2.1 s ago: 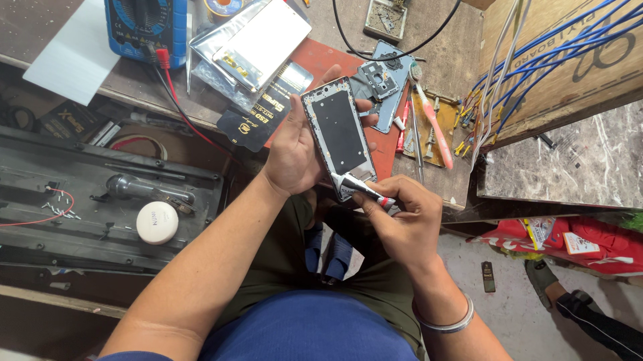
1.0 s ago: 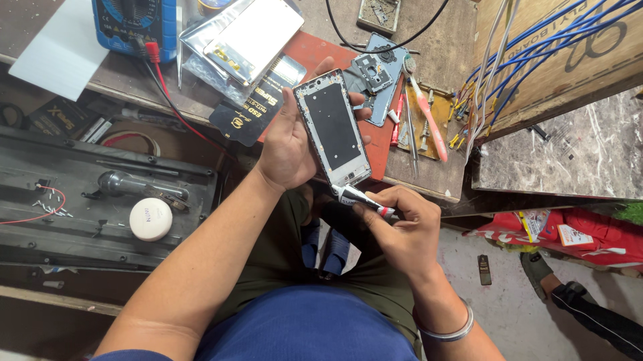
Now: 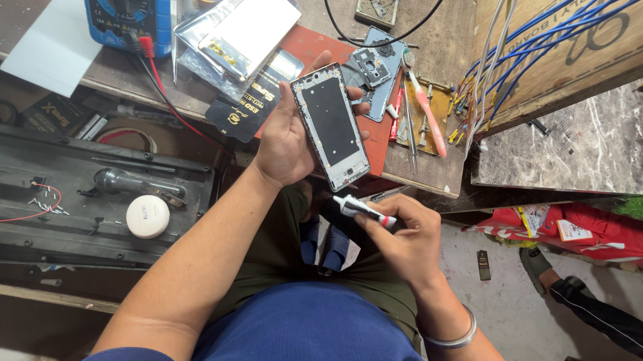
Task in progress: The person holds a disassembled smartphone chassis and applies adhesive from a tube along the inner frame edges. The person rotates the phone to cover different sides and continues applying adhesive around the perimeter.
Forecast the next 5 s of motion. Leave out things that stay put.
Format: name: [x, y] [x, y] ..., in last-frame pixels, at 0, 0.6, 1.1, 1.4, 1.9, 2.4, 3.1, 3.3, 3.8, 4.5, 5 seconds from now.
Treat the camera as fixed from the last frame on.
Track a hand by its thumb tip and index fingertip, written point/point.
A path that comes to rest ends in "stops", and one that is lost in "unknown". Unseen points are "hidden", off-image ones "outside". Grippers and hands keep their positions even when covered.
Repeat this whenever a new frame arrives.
adhesive tube: [366, 213] [415, 161] [358, 104] [357, 102] [355, 102] [358, 103] [359, 101] [360, 101] [364, 99] stops
right hand: [363, 221]/[372, 213] [427, 161]/[415, 153] [346, 109]/[365, 97] [345, 108]/[362, 96] [343, 108]/[356, 94] [347, 105]/[358, 96] [349, 103]/[360, 96] [348, 103]/[361, 97] [351, 100]/[363, 96] stops

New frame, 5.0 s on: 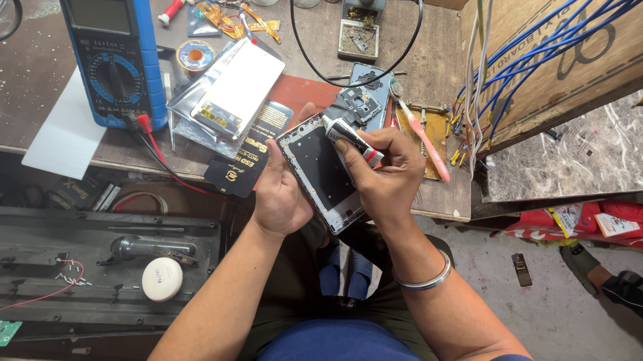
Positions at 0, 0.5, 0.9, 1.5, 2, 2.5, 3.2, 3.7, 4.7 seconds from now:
adhesive tube: [354, 141] [358, 144] [359, 142] [359, 140] [363, 144] [366, 149] [371, 161] [376, 170] [384, 189]
right hand: [344, 144]/[355, 141] [348, 145]/[360, 142] [347, 143]/[359, 139] [348, 142]/[360, 139] [353, 146]/[363, 142] [354, 152]/[365, 148] [359, 162]/[371, 162] [364, 171]/[376, 168] [373, 190]/[383, 189]

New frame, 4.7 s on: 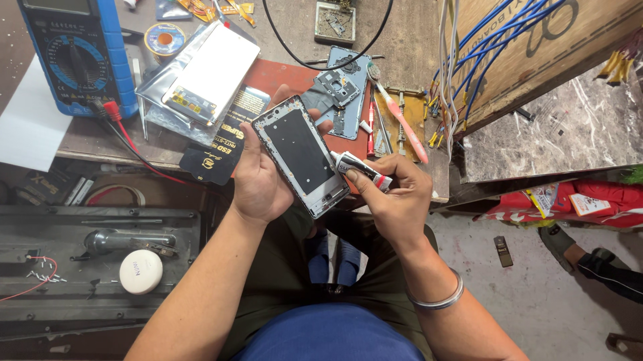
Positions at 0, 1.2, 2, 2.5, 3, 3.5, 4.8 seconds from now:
smartphone chassis: [300, 156] [300, 156] [298, 156] [289, 147] [279, 125] stops
adhesive tube: [363, 170] [376, 200] [394, 218] [401, 192] [379, 182] [348, 205] [343, 203]
left hand: [239, 121]/[287, 87] [238, 122]/[286, 88] [236, 124]/[283, 88] [218, 121]/[262, 78] [209, 102]/[252, 62] [212, 102]/[258, 68] [211, 104]/[259, 70]
right hand: [352, 172]/[362, 170] [367, 201]/[377, 200] [382, 221]/[397, 218] [397, 194]/[409, 182] [369, 190]/[394, 172] [338, 208]/[349, 194] [334, 208]/[346, 192]

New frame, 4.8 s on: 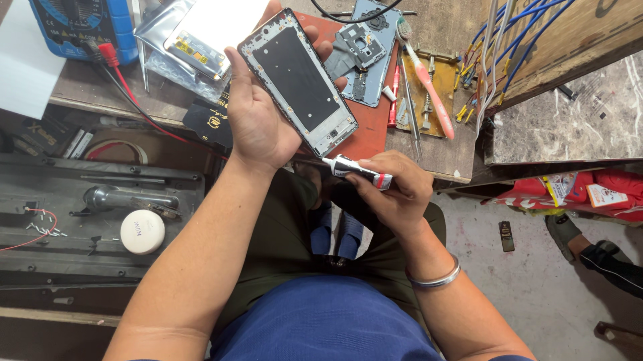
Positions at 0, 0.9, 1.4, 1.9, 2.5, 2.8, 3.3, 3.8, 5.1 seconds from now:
adhesive tube: [360, 171] [365, 172] [367, 171] [371, 169] [376, 167] [374, 167] [375, 167] stops
right hand: [349, 176]/[363, 160] [355, 177]/[368, 161] [356, 176]/[370, 160] [359, 173]/[373, 158] [363, 170]/[378, 155] [363, 171]/[377, 156] [364, 169]/[379, 156] stops

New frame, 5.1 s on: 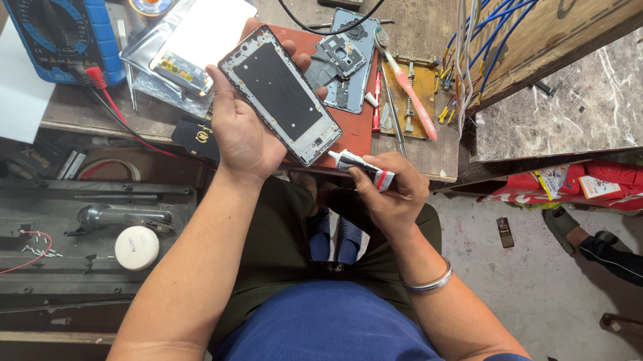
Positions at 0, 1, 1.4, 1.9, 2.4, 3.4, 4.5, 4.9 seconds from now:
adhesive tube: [364, 168] [369, 165] [370, 165] [372, 163] [374, 162] [375, 162] [375, 163] [412, 151]
right hand: [353, 171]/[367, 158] [359, 165]/[373, 155] [361, 162]/[373, 154] [363, 162]/[377, 153] [364, 160]/[379, 152] [364, 159]/[379, 152] [365, 160]/[380, 153] [417, 156]/[423, 144]

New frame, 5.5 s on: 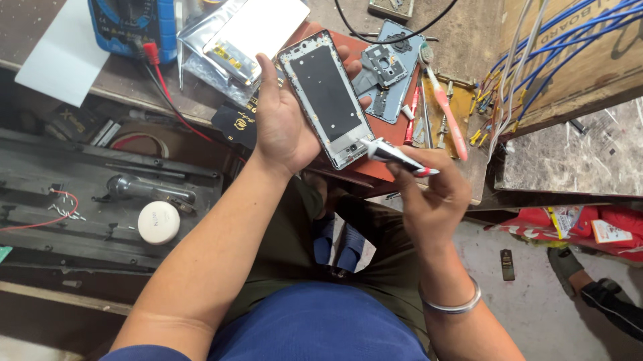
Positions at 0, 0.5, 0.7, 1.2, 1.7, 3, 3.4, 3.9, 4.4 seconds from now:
adhesive tube: [400, 158] [348, 98] [336, 79] [332, 69] [333, 76] [339, 93] [342, 99] [345, 108] [347, 114]
left hand: [254, 57]/[327, 37] [264, 54]/[323, 26] [266, 54]/[323, 26] [271, 53]/[324, 27] [268, 53]/[325, 26] stops
right hand: [395, 165]/[406, 150] [345, 108]/[358, 90] [332, 85]/[344, 67] [326, 75]/[338, 59] [328, 82]/[338, 66] [332, 100]/[344, 85] [334, 106]/[345, 89] [338, 114]/[349, 97] [340, 120]/[350, 103]

